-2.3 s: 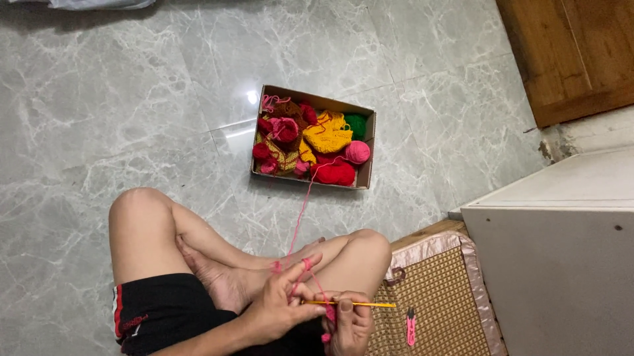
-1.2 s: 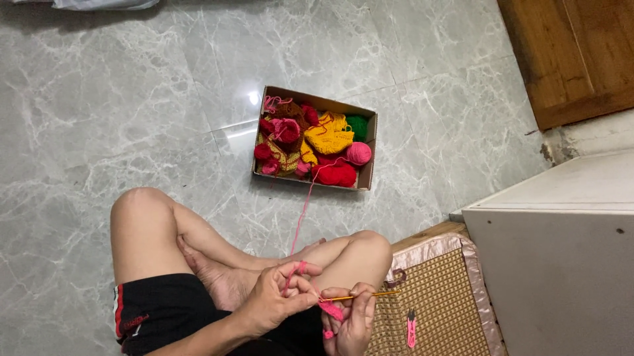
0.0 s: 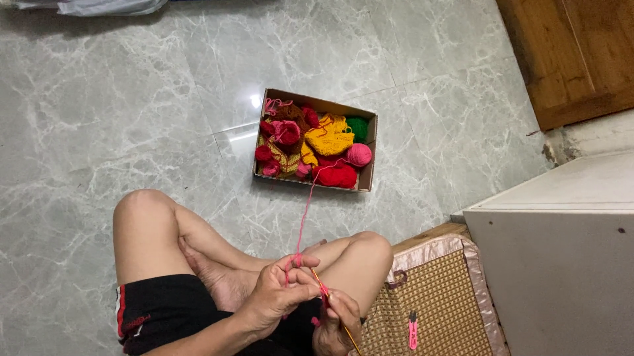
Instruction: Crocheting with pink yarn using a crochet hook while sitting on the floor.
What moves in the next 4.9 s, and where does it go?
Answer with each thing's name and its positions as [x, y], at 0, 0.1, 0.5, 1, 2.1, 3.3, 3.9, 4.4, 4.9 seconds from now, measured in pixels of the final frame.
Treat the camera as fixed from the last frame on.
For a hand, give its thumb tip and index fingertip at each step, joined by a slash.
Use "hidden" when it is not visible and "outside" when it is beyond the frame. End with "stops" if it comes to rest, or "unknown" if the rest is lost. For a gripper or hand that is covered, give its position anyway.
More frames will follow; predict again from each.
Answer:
gold crochet hook: [336, 311] [339, 312] [361, 317] [354, 308] [348, 325] [353, 329] [343, 313] [339, 317] [353, 326]
pink crochet piece with working yarn: [323, 300] [323, 300] [328, 311] [332, 312] [327, 319] [314, 313] [314, 302] [318, 309] [306, 306]
left hand: [313, 292]/[315, 263] [313, 291]/[315, 264] [307, 293]/[312, 284] [304, 298]/[305, 294] [323, 312]/[324, 253] [312, 307]/[320, 244] [322, 309]/[320, 250] [312, 301]/[321, 255] [300, 295]/[312, 266]
right hand: [329, 313]/[330, 301] [333, 314]/[332, 301] [358, 318]/[352, 309] [356, 311]/[348, 302] [345, 327]/[339, 314] [355, 336]/[350, 324] [335, 312]/[333, 302] [341, 330]/[336, 309] [357, 335]/[350, 319]

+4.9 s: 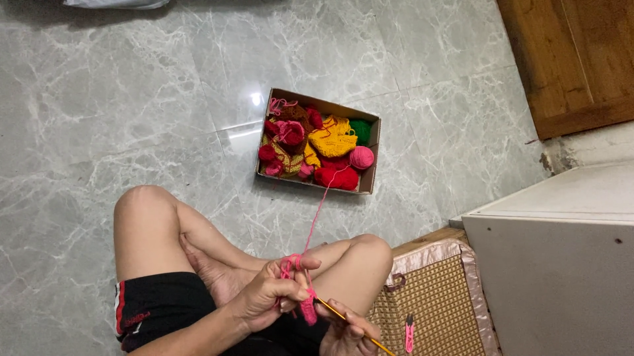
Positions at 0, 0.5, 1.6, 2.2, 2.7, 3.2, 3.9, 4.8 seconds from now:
gold crochet hook: [355, 327] [349, 295] [357, 301] [352, 297] [337, 317] [341, 317] [360, 313] [364, 320]
pink crochet piece with working yarn: [308, 307] [325, 306] [329, 295] [329, 298] [322, 288] [324, 294] [321, 306] [311, 318]
left hand: [302, 295]/[315, 266] [317, 312]/[327, 274] [330, 301]/[303, 237] [326, 292]/[301, 227] [315, 275]/[280, 218] [325, 280]/[289, 215] [315, 297]/[300, 211] [314, 320]/[319, 233]
right hand: [358, 337]/[351, 321] [356, 297]/[345, 291] [351, 298]/[347, 287] [350, 298]/[345, 287] [328, 305]/[331, 297] [337, 316]/[340, 308] [365, 317]/[354, 305] [369, 326]/[358, 317]

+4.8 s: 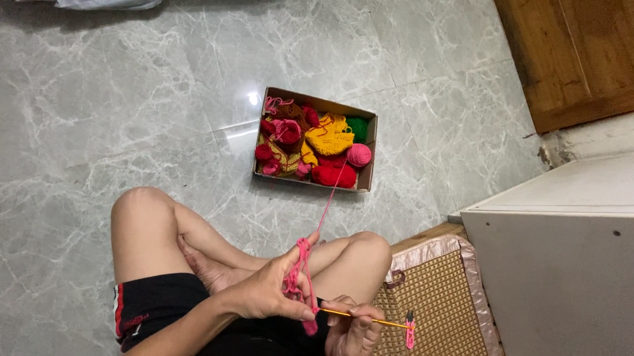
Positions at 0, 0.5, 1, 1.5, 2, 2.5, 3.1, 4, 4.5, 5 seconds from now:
gold crochet hook: [363, 317] [357, 307] [352, 297] [360, 302] [364, 309] [351, 318] [338, 309] [353, 303] [353, 303] [346, 297]
pink crochet piece with working yarn: [309, 316] [314, 316] [318, 312] [307, 305] [303, 302] [306, 300] [309, 291] [327, 292] [310, 289] [307, 286]
left hand: [312, 318]/[316, 231] [315, 317]/[323, 240] [318, 311]/[327, 247] [316, 300]/[323, 250] [316, 291]/[316, 253] [316, 293]/[317, 255] [320, 296]/[318, 245] [294, 287]/[318, 253] [328, 312]/[325, 260] [320, 298]/[320, 249]
right hand: [367, 323]/[356, 314] [365, 314]/[351, 306] [358, 302]/[346, 292] [358, 303]/[348, 293] [365, 311]/[352, 300] [349, 321]/[338, 304] [331, 309]/[331, 295] [346, 299]/[346, 287] [344, 299]/[344, 287] [342, 299]/[340, 288]

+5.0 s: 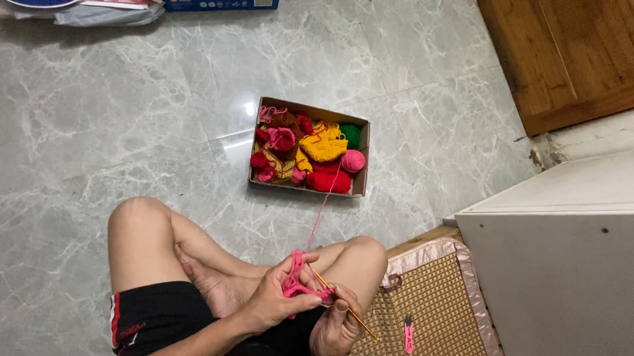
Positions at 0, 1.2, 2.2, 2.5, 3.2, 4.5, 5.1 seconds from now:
gold crochet hook: [343, 302] [331, 313] [337, 298] [341, 297] [350, 307] [355, 319] [336, 309]
pink crochet piece with working yarn: [304, 291] [295, 287] [287, 289] [287, 288] [286, 286] [290, 283] [296, 292]
left hand: [317, 303]/[317, 254] [315, 297]/[307, 249] [305, 310]/[302, 235] [302, 305]/[303, 241] [299, 300]/[303, 289] [307, 297]/[308, 254] [317, 304]/[315, 260]
right hand: [339, 304]/[337, 292] [319, 299]/[319, 289] [344, 301]/[332, 294] [349, 298]/[336, 294] [345, 306]/[335, 302] [356, 324]/[346, 312] [329, 309]/[327, 298]

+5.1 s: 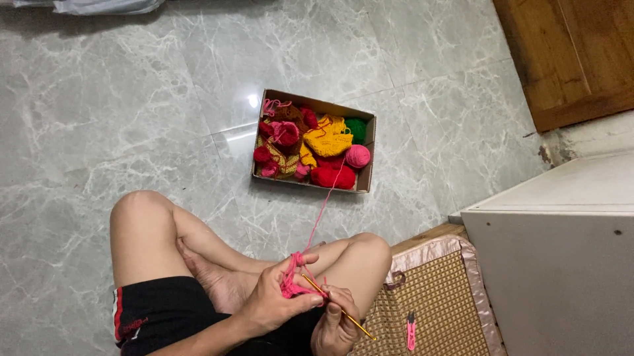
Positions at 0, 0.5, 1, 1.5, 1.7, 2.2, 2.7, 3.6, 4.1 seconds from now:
gold crochet hook: [338, 307] [330, 310] [355, 315] [345, 306] [342, 305] [343, 301] [353, 302] [348, 306] [343, 307]
left hand: [319, 302]/[317, 256] [316, 305]/[310, 247] [307, 298]/[315, 251] [316, 304]/[319, 273] [319, 306]/[317, 259] [315, 301]/[312, 247] [312, 304]/[317, 255] [304, 304]/[318, 263] [316, 308]/[313, 255]
right hand: [331, 307]/[329, 295] [323, 317]/[323, 305] [356, 318]/[348, 307] [345, 310]/[340, 298] [340, 308]/[335, 297] [345, 305]/[338, 294] [357, 306]/[348, 296] [354, 309]/[345, 302] [344, 313]/[337, 300]

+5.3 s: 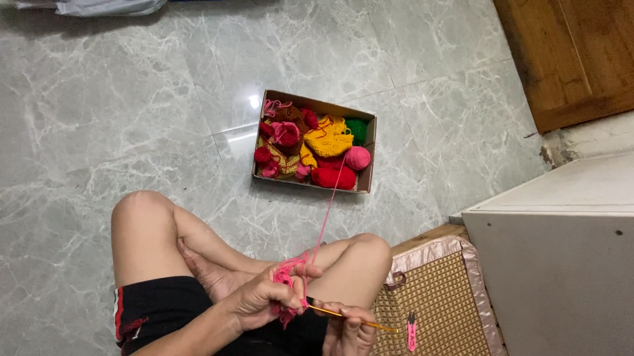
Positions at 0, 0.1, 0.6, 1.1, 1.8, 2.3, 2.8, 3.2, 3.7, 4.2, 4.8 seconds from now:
gold crochet hook: [352, 318] [354, 312] [343, 297] [351, 310] [352, 291] [362, 309] [363, 319] [337, 323] [359, 324] [348, 305] [337, 315]
pink crochet piece with working yarn: [287, 297] [289, 289] [302, 293] [303, 292] [300, 294] [295, 292] [299, 285] [300, 284] [298, 281] [308, 295] [304, 293]
left hand: [294, 304]/[317, 275] [305, 306]/[322, 276] [313, 307]/[323, 276] [315, 303]/[321, 277] [311, 308]/[322, 278] [306, 305]/[318, 278] [314, 296]/[314, 269] [314, 298]/[314, 265] [308, 294]/[309, 283] [319, 307]/[319, 286] [318, 303]/[323, 294]
right hand: [356, 325]/[347, 313] [359, 317]/[348, 308] [350, 300]/[341, 291] [345, 311]/[340, 299] [361, 292]/[348, 288] [359, 311]/[349, 305] [359, 321]/[351, 309] [325, 314]/[327, 301] [358, 328]/[350, 315] [348, 310]/[340, 298] [319, 301]/[326, 293]

